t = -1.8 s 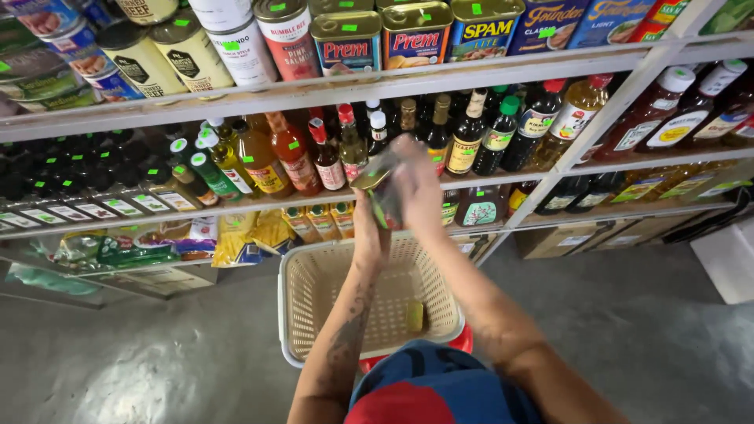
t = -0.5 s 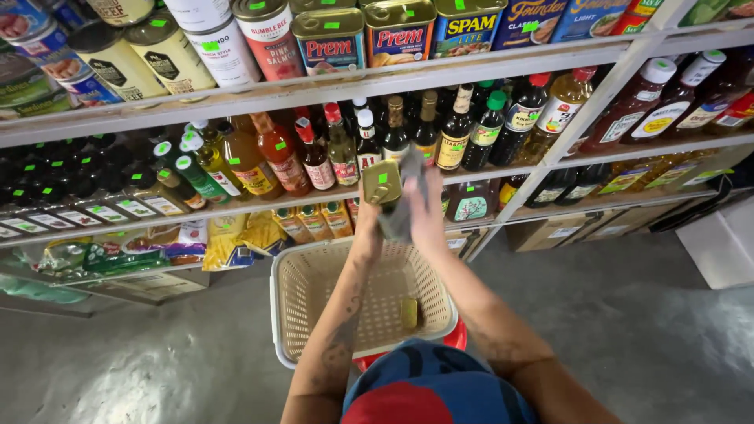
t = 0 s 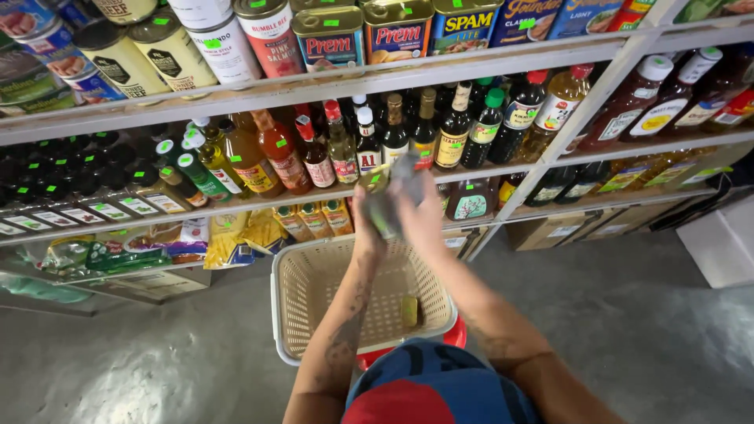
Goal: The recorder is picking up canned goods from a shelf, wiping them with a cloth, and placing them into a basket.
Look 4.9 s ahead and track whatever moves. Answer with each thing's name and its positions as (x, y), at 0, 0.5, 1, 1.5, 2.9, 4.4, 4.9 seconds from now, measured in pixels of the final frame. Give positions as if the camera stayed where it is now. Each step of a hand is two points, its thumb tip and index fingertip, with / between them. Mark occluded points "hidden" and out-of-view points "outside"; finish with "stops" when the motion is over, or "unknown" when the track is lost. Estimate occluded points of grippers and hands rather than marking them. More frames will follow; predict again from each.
green-label Prem can: (379, 194) (378, 195) (384, 193) (403, 204) (397, 210) (394, 207) (383, 196)
gray cloth: (401, 188) (384, 215) (412, 193) (434, 208) (430, 220) (419, 211) (393, 201)
left hand: (350, 180)/(374, 182) (355, 181)/(388, 175) (380, 179)/(367, 181) (391, 185)/(357, 177) (375, 187)/(369, 181) (375, 190)/(383, 162) (361, 189)/(385, 196)
right hand: (377, 189)/(400, 169) (373, 207)/(392, 165) (403, 176)/(413, 163) (434, 173)/(408, 173) (430, 188)/(414, 188) (418, 162)/(403, 171) (383, 208)/(377, 179)

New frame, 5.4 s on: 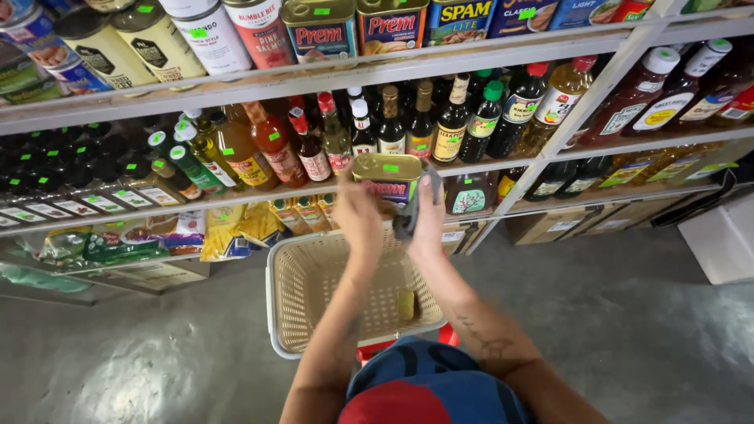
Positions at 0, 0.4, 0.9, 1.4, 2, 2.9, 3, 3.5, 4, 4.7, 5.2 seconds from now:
green-label Prem can: (386, 184) (381, 200) (385, 201) (374, 196) (367, 185) (370, 194) (377, 206) (376, 202) (380, 182) (370, 186) (368, 184)
gray cloth: (416, 206) (401, 184) (408, 201) (378, 192) (396, 167) (390, 211) (394, 198) (399, 192) (409, 180) (391, 194) (393, 184)
left hand: (360, 180)/(359, 170) (382, 205)/(365, 152) (370, 195)/(378, 166) (404, 210)/(380, 170) (355, 178)/(372, 174) (373, 188)/(350, 163) (373, 195)/(361, 159) (363, 175)/(378, 158) (396, 181)/(360, 173) (366, 191)/(380, 163) (356, 172)/(370, 170)
right hand: (419, 170)/(428, 159) (403, 178)/(395, 144) (410, 157)/(393, 167) (378, 176)/(380, 168) (384, 172)/(399, 144) (382, 203)/(394, 170) (392, 187)/(398, 150) (401, 164)/(386, 155) (384, 189)/(405, 153) (385, 178)/(381, 142) (377, 177)/(387, 149)

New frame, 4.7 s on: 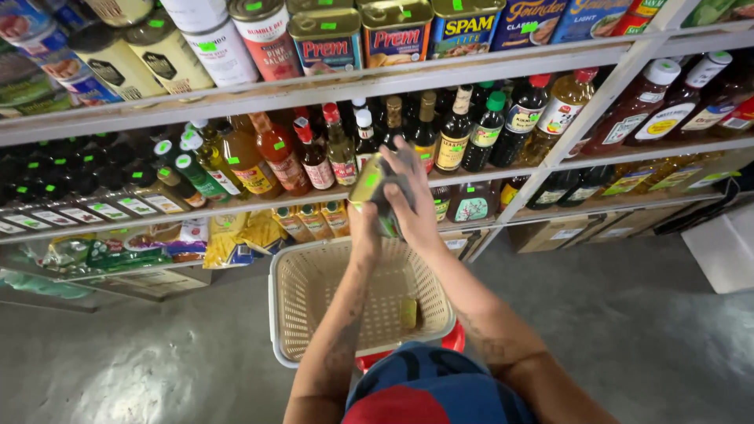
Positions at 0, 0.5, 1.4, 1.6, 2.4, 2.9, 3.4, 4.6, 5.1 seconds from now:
green-label Prem can: (373, 192) (371, 191) (359, 190) (379, 201) (395, 193) (375, 191) (377, 169) outside outside
gray cloth: (395, 200) (396, 190) (397, 199) (407, 191) (426, 178) (409, 198) (415, 155) outside outside
left hand: (371, 197)/(383, 170) (359, 179)/(373, 176) (339, 197)/(338, 156) (356, 184)/(371, 151) (379, 167)/(379, 160) (347, 157)/(349, 160) (390, 174)/(366, 145) outside outside
right hand: (389, 184)/(384, 149) (381, 183)/(390, 156) (400, 186)/(396, 177) (407, 175)/(401, 177) (421, 166)/(410, 173) (389, 183)/(400, 153) (415, 141)/(417, 130) outside outside

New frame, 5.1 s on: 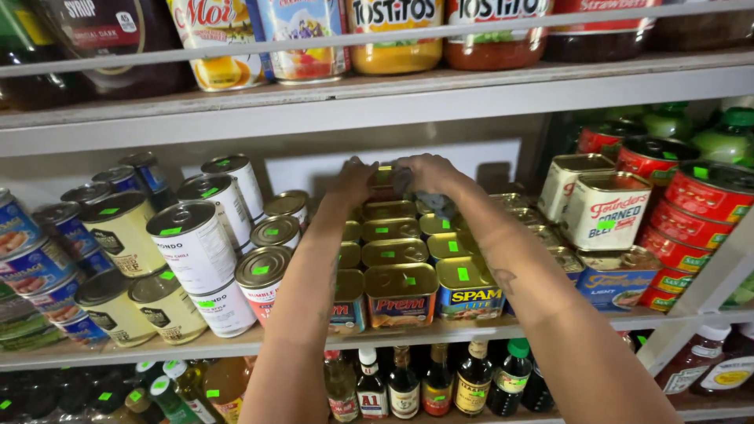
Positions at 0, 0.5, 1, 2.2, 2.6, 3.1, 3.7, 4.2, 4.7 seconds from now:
green-label Prem can: (384, 179) (387, 200) (387, 200) hidden hidden hidden hidden hidden hidden
gray cloth: (419, 191) (416, 187) (403, 190) outside outside outside outside outside outside
left hand: (371, 190)/(379, 162) (364, 202)/(369, 200) (365, 209)/(365, 204) outside outside outside outside outside outside
right hand: (405, 195)/(395, 168) (415, 186)/(404, 171) (421, 199)/(406, 200) outside outside outside outside outside outside

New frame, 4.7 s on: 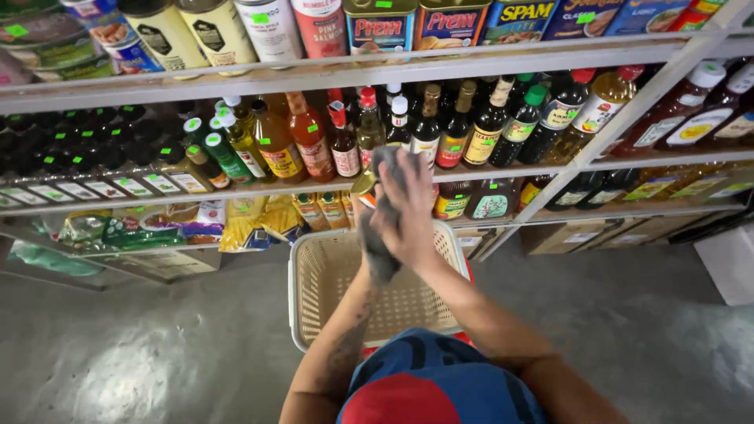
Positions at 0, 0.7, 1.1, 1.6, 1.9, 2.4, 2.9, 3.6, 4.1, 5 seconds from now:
orange-label Prem can: (368, 191) (375, 192) (377, 193) (389, 173) (395, 183) (414, 190) (435, 179) (448, 165) (434, 163) (432, 190)
gray cloth: (384, 216) (449, 151) (403, 171) (422, 195) (421, 180) (451, 177) (462, 198) (464, 172) (464, 184) (464, 201)
left hand: (393, 184)/(375, 178) (366, 194)/(354, 191) (381, 197)/(360, 182) (390, 183)/(369, 165) (400, 204)/(390, 188) (398, 190)/(401, 194) (446, 199)/(403, 160) (464, 183)/(432, 150) (418, 165)/(391, 149) (411, 197)/(398, 165)
right hand: (376, 207)/(385, 161) (419, 163)/(434, 143) (398, 169)/(395, 163) (416, 180)/(424, 170) (417, 185)/(414, 152) (435, 179)/(433, 154) (463, 188)/(466, 170) (475, 135)/(471, 125) (460, 154)/(459, 142) (444, 169)/(431, 154)

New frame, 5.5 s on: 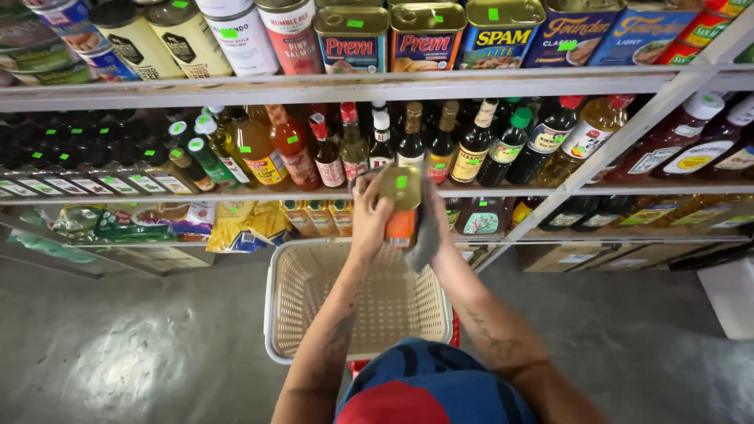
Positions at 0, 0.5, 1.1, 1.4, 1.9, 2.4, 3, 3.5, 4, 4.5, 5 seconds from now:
orange-label Prem can: (399, 203) (393, 200) (374, 192) (375, 203) (385, 195) (375, 195) (396, 202) (366, 187) (373, 191) (377, 192) (367, 187)
gray cloth: (425, 227) (430, 233) (404, 212) (409, 211) (415, 226) (412, 209) (428, 220) (384, 182) (406, 185) (399, 176) (400, 190)
left hand: (398, 193)/(388, 159) (395, 190)/(370, 162) (358, 183)/(358, 156) (325, 187)/(374, 172) (380, 185)/(368, 155) (381, 185)/(360, 164) (413, 235)/(384, 170) (334, 190)/(371, 174) (329, 192)/(368, 179) (345, 186)/(372, 179) (361, 175)/(344, 163)
right hand: (429, 167)/(415, 165) (418, 173)/(401, 169) (396, 177)/(396, 162) (396, 178)/(401, 163) (397, 168)/(397, 165) (414, 172)/(414, 172) (434, 165)/(408, 163) (378, 213)/(380, 181) (392, 189)/(398, 166) (403, 155)/(391, 151) (384, 185)/(390, 174)

